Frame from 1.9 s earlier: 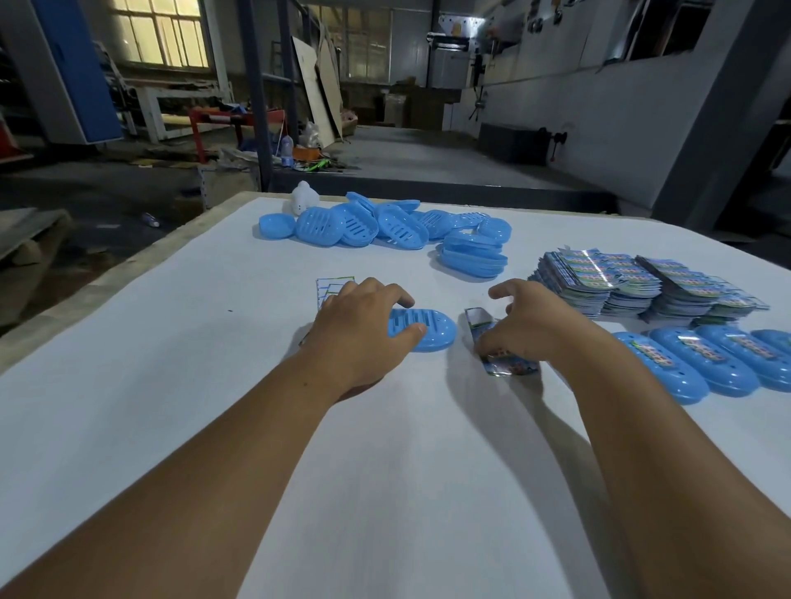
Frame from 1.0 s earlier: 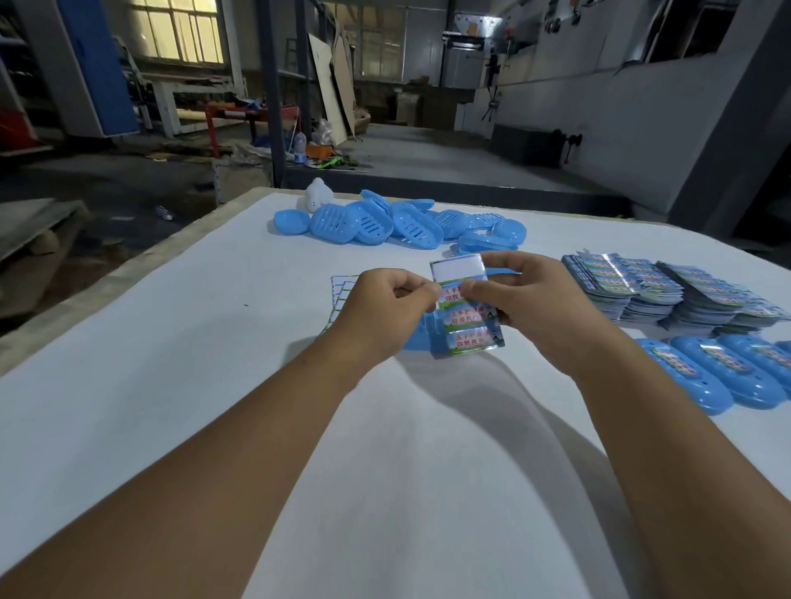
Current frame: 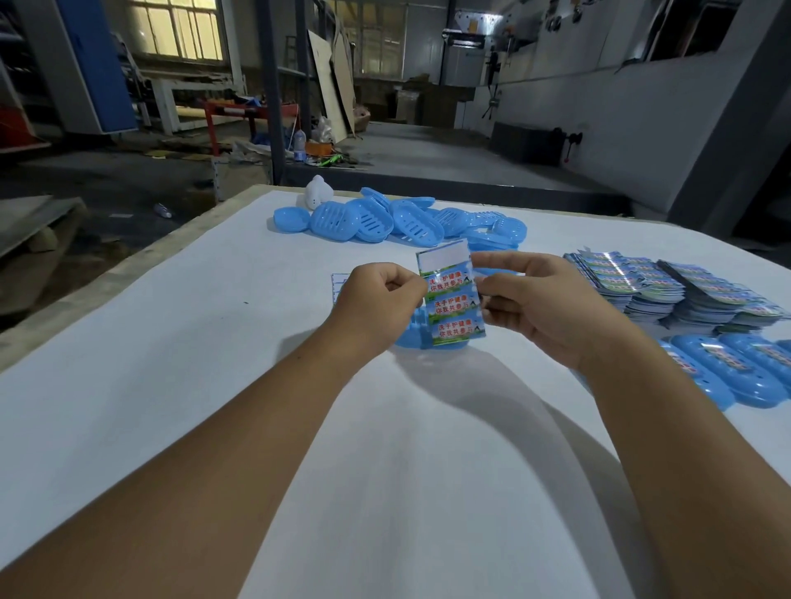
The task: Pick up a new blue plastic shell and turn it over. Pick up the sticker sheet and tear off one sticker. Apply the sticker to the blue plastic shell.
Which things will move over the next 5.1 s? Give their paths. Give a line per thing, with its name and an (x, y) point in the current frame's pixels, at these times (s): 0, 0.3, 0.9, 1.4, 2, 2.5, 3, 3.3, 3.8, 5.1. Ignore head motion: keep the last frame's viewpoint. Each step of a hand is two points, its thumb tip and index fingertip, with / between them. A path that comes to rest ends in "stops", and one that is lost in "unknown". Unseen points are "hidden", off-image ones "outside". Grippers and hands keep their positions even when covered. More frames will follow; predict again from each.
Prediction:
sticker sheet: (451, 293) (443, 295) (422, 304) (433, 297) (486, 311) (501, 335) hidden hidden hidden hidden
colorful label sticker: (447, 280) (441, 283) (426, 287) (431, 284) (425, 294) (418, 293) (435, 288) (435, 293) (443, 286) (429, 314)
colorful label sticker: (452, 305) (444, 306) (425, 313) (433, 306) (487, 312) hidden hidden hidden hidden hidden
colorful label sticker: (457, 329) (446, 330) (420, 336) (429, 328) (489, 334) hidden hidden hidden hidden hidden
left hand: (418, 281)/(424, 300) (414, 278)/(418, 295) (436, 277)/(422, 290) (411, 274)/(414, 291) (409, 283)/(409, 296) (409, 287)/(403, 294) (429, 286)/(423, 298) (430, 289)/(430, 301) (433, 266)/(447, 300) (405, 301)/(401, 309)
right hand: (474, 285)/(464, 265) (468, 276)/(457, 264) (441, 279)/(445, 257) (465, 277)/(466, 253) (519, 303)/(497, 285) (492, 297)/(482, 297) (436, 289)/(440, 312) (440, 290)/(438, 309) (439, 280)/(440, 290) (438, 307)/(449, 327)

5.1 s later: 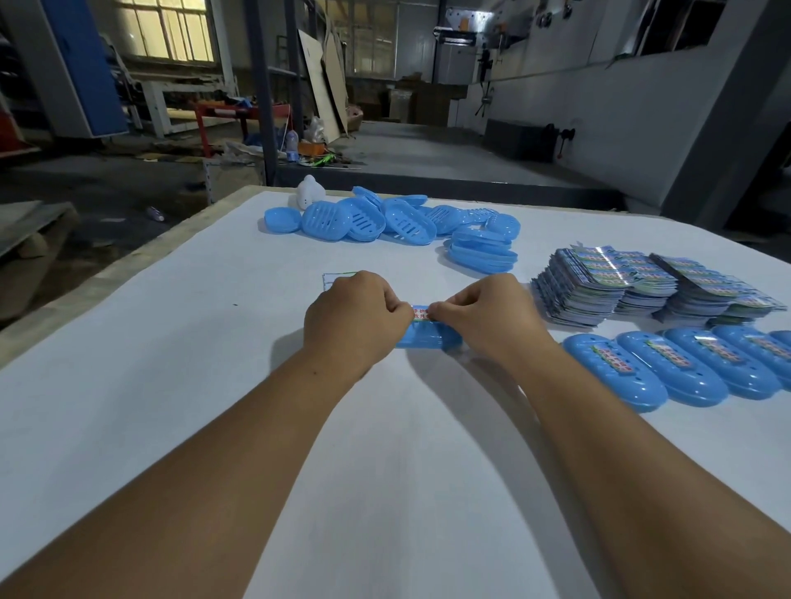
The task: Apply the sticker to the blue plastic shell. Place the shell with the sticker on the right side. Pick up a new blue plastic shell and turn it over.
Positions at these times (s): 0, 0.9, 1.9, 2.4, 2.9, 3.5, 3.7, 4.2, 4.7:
blue slotted plastic shell: (423, 331) (427, 331) (449, 329) (583, 374) (627, 383) (634, 367) stops
sticker sheet: hidden hidden hidden (495, 315) (450, 328) (431, 333) (431, 333) (431, 333) (420, 324)
colorful label sticker: (420, 312) hidden (448, 323) (565, 361) hidden hidden hidden (618, 362) (618, 362)
blue slotted plastic shell: (481, 246) (481, 246) (481, 246) (481, 246) (481, 246) (468, 248) (466, 254) (430, 279) (379, 285)
colorful label sticker: hidden hidden hidden hidden hidden (430, 330) (430, 330) (430, 330) (440, 317)
colorful label sticker: hidden hidden hidden hidden (461, 339) (436, 344) (436, 344) (436, 344) (445, 333)
left hand: (396, 300)/(392, 308) (414, 296)/(396, 289) (400, 276)/(399, 276) (497, 353)/(500, 359) (456, 320)/(431, 337) (423, 296)/(410, 313) (413, 290)/(402, 304) (430, 316)/(412, 232) (388, 299)/(360, 261)
right hand: (429, 305)/(441, 326) (428, 303)/(457, 299) (417, 337)/(430, 282) (513, 333)/(541, 347) (572, 348)/(530, 312) (496, 274)/(492, 268) (496, 261)/(483, 268) (463, 247)/(447, 259) (410, 324)/(435, 292)

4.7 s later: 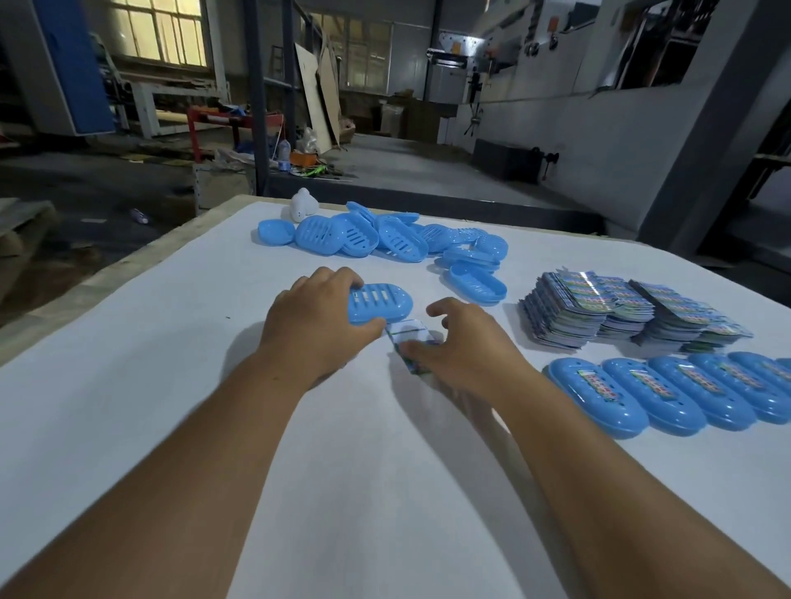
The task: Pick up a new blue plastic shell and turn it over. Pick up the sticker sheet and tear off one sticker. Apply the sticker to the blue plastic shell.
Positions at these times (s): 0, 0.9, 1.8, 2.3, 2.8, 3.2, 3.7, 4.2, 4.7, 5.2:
sticker sheet: (413, 342) (451, 302) (408, 288) (410, 295) (417, 295) (442, 297) (467, 335) (470, 337) stops
blue slotted plastic shell: (374, 304) (402, 337) (408, 344) stops
colorful label sticker: (432, 336) (450, 313) (405, 298) (412, 305) (410, 303) (403, 308) (394, 304) (410, 296) (414, 289) (409, 298)
colorful label sticker: (437, 352) (454, 334) (402, 322) (412, 331) (417, 324) (448, 326) (472, 352) hidden hidden hidden
left hand: (382, 317)/(356, 279) (416, 350)/(395, 313) (386, 293)/(389, 301) (422, 295)/(409, 306) (391, 301)/(393, 311) (377, 303)/(378, 309) (381, 297)/(372, 306) (402, 296)/(399, 308) (407, 293)/(426, 298) (393, 295)/(389, 304)
right hand: (403, 342)/(427, 311) (438, 311)/(468, 268) (422, 298)/(419, 280) (416, 292)/(422, 273) (444, 287)/(442, 270) (476, 300)/(467, 283) (499, 331)/(489, 318) (412, 303)/(404, 305) (420, 289)/(421, 298) (427, 295)/(428, 314)

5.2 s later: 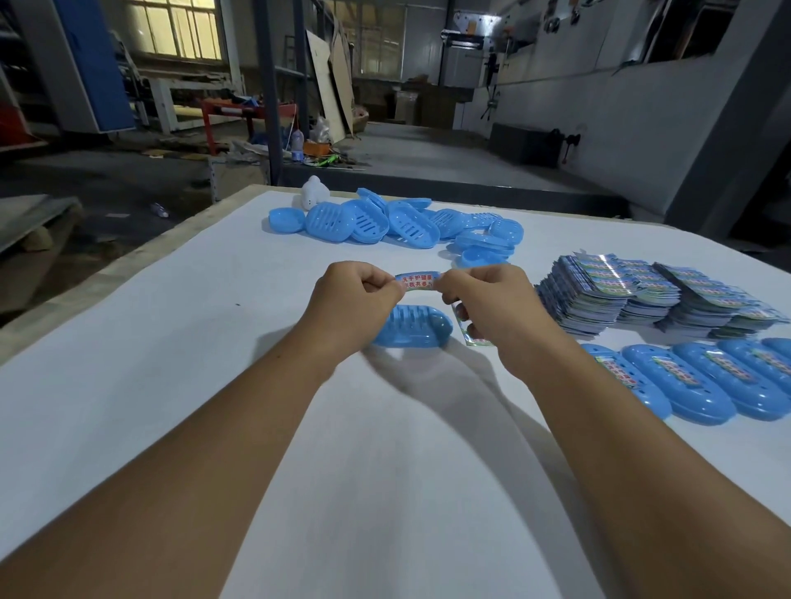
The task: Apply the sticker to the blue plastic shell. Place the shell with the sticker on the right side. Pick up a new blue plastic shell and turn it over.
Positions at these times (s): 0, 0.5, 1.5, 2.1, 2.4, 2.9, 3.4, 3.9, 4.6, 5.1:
blue slotted plastic shell: (410, 327) (409, 330) (415, 336) (398, 326) (438, 319) (558, 388) (595, 384) (622, 368) (622, 368) hidden
colorful label sticker: (417, 282) (407, 310) hidden (402, 314) (446, 312) (565, 371) (605, 366) hidden hidden hidden
blue slotted plastic shell: (482, 259) (482, 259) (482, 259) (482, 259) (482, 259) (482, 259) (482, 259) (482, 259) (459, 276) (423, 304)
left hand: (400, 280)/(397, 289) (388, 306)/(375, 326) (401, 298)/(374, 300) (362, 264)/(349, 282) (370, 273)/(361, 290) (378, 279)/(369, 292) (381, 284)/(371, 297) (396, 282)/(378, 308) (412, 300)/(400, 270) (434, 330)/(424, 270)
right hand: (436, 278)/(437, 299) (418, 305)/(432, 326) (416, 307)/(435, 325) (391, 338)/(388, 285) (418, 320)/(428, 279) (510, 359)/(545, 358) (559, 343)/(541, 331) (471, 292)/(472, 288) (477, 266)/(476, 249) (458, 270)/(452, 268)

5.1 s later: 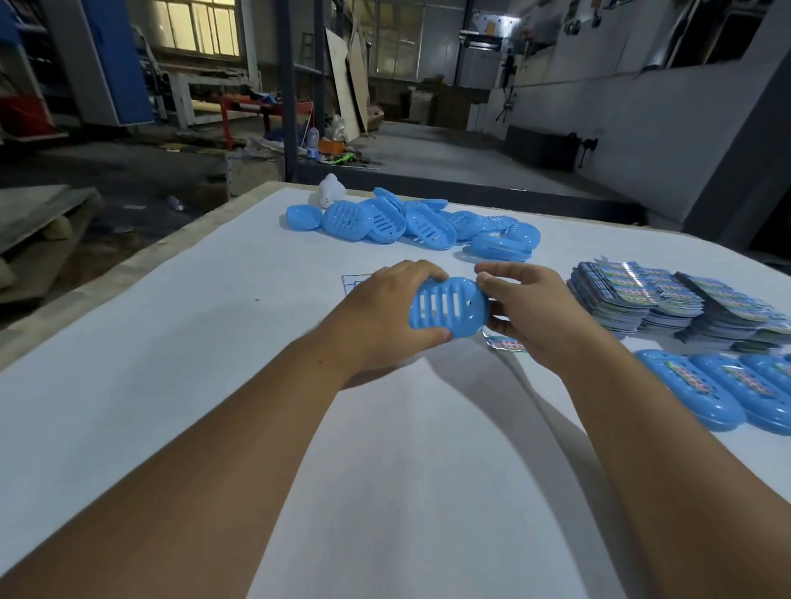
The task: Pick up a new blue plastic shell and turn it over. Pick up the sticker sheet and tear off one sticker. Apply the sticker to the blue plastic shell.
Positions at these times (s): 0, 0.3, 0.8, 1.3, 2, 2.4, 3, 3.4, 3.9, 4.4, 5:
sticker sheet: (502, 340) (502, 340) (494, 326) (506, 316) (451, 257) (449, 255) (457, 256) (471, 254) (506, 306) hidden hidden
blue slotted plastic shell: (445, 308) (439, 327) (441, 334) (443, 335) (436, 335) stops
colorful label sticker: (506, 345) (507, 343) (509, 341) (511, 339) (445, 287) (439, 283) (450, 284) (436, 280) (421, 281) (435, 288) (447, 285)
left hand: (452, 334)/(444, 273) (448, 339)/(439, 295) (445, 333)/(440, 294) (446, 314)/(439, 298) (421, 270)/(425, 281) (420, 264)/(421, 270) (448, 269)/(444, 285) (414, 270)/(420, 281) (406, 267)/(402, 280) (427, 274)/(419, 289) (437, 265)/(445, 290)
right hand: (478, 274)/(472, 271) (487, 306)/(506, 297) (489, 340)/(504, 294) (488, 326)/(523, 274) (471, 278)/(465, 264) (460, 280)/(455, 260) (456, 279)/(456, 256) (494, 279)/(492, 261) (525, 307)/(526, 302) (442, 286)/(438, 293) (444, 281)/(445, 288)

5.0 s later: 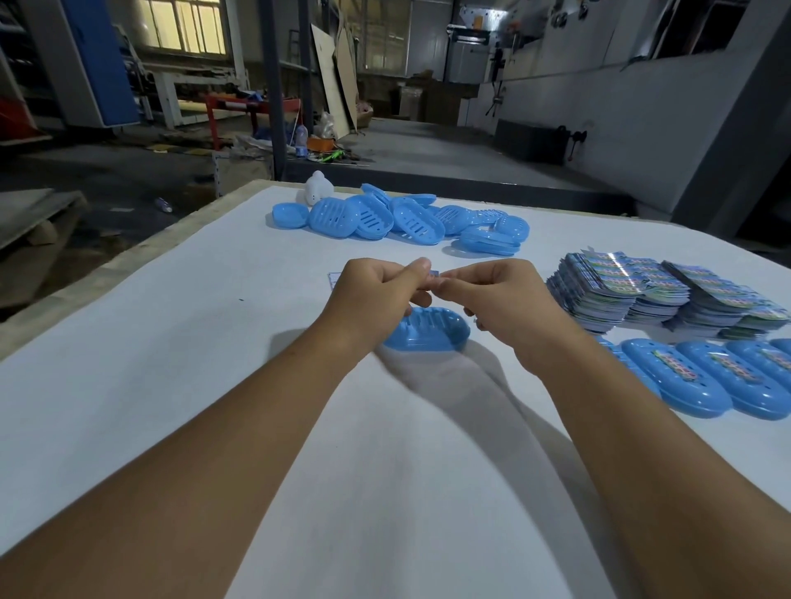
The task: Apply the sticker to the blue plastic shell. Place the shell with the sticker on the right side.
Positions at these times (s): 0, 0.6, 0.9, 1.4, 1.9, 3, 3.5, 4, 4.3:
blue slotted plastic shell: (425, 330) (425, 330) (425, 330) (424, 331) (424, 333) (415, 328) (528, 379) (602, 384) (673, 371)
colorful label sticker: (431, 278) (431, 278) (430, 288) (426, 313) (425, 316) (426, 315) (522, 332) (616, 349) (673, 359)
left hand: (422, 258)/(431, 284) (410, 275)/(407, 286) (409, 281)/(407, 299) (409, 305)/(392, 324) (405, 310)/(389, 324) (388, 263)/(371, 282) (394, 274)/(374, 280) (391, 280)/(376, 288) (389, 284)/(385, 296)
right hand: (430, 275)/(431, 282) (451, 278)/(446, 291) (444, 282)/(446, 295) (436, 303)/(449, 323) (439, 309)/(449, 323) (415, 321)/(411, 279) (485, 349)/(522, 353) (570, 339)/(550, 331) (499, 329)/(504, 339)

